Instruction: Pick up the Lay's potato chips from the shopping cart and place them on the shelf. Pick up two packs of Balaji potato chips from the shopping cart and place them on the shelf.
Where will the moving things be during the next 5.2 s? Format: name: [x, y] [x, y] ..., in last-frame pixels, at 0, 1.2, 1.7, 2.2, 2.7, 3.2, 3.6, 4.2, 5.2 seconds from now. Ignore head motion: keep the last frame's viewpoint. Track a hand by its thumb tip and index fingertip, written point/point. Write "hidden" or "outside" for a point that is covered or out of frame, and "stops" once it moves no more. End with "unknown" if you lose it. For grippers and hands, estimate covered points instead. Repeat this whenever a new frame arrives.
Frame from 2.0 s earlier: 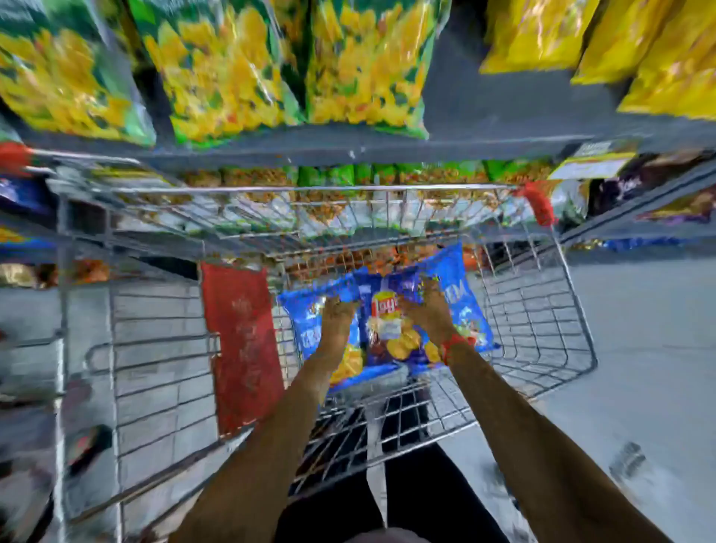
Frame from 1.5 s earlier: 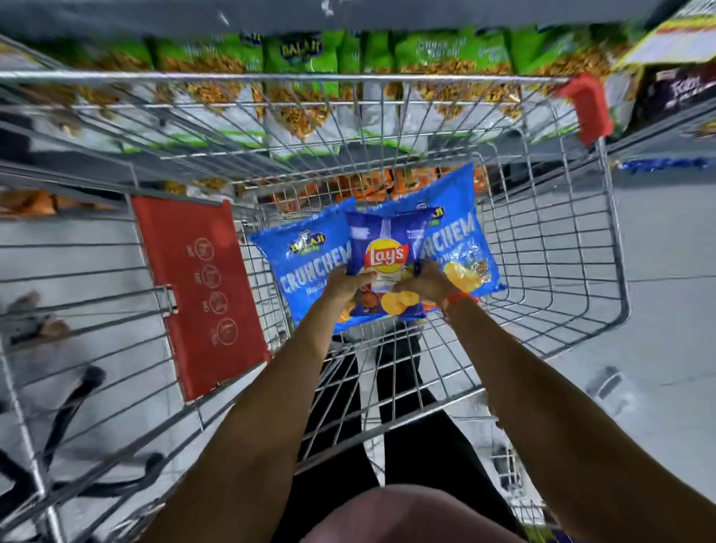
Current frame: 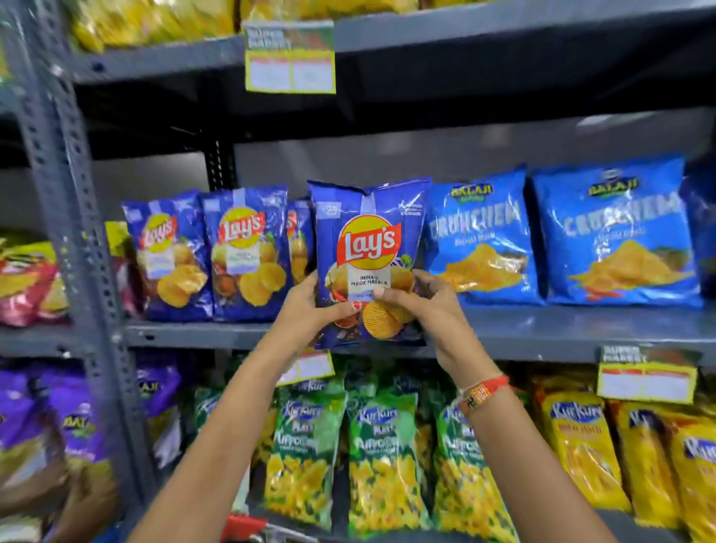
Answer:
dark blue Lay's chips bag: [369, 263] [346, 255] stops
blue Balaji Crunchem chips bag: outside outside outside outside outside outside [561, 371] [514, 225] [512, 240]
left hand: [359, 308]/[351, 275] [364, 434]/[363, 416] unknown
right hand: [377, 296]/[385, 281] [409, 426]/[422, 397] unknown

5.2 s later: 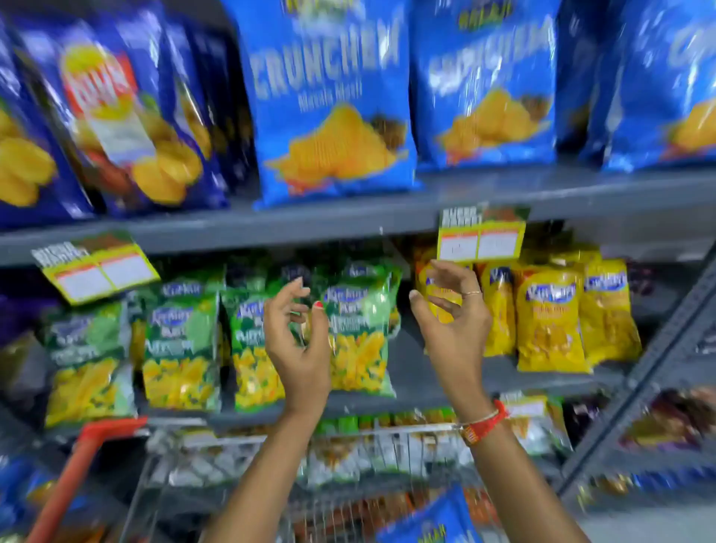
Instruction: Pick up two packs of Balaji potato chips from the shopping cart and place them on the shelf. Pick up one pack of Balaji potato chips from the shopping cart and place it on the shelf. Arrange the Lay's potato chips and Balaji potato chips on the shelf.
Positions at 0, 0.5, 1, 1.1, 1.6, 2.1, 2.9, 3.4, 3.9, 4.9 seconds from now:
blue Balaji Crunchem chips bag: [434, 526] outside outside outside [438, 487] [490, 299] [537, 56] [512, 75] [525, 65] [527, 69]

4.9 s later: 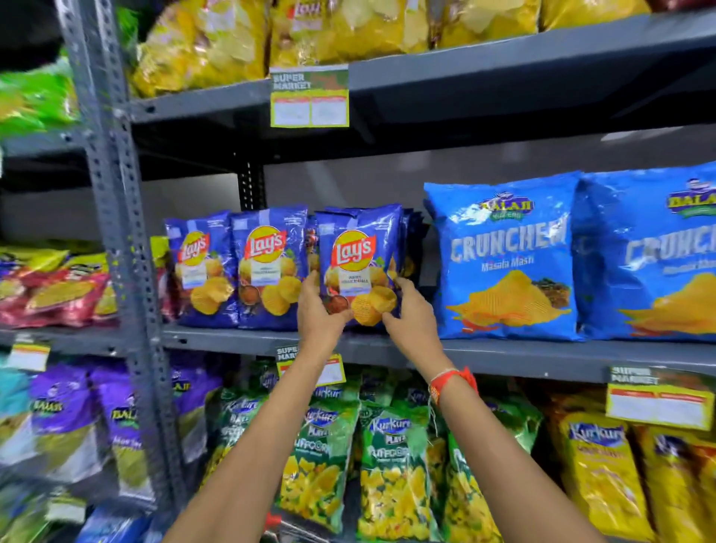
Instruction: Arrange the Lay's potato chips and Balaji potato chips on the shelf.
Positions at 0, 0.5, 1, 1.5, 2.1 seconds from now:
blue Balaji Crunchem chips bag: [506, 257] [506, 257] [504, 256] [511, 255] [528, 257]
left hand: [358, 314]/[315, 274] [348, 311]/[313, 277] [479, 313]/[427, 261] [489, 318]/[451, 271] [624, 297]/[616, 262]
right hand: [382, 313]/[393, 276] [388, 311]/[398, 273] [535, 305]/[576, 263] [540, 319]/[576, 272] outside

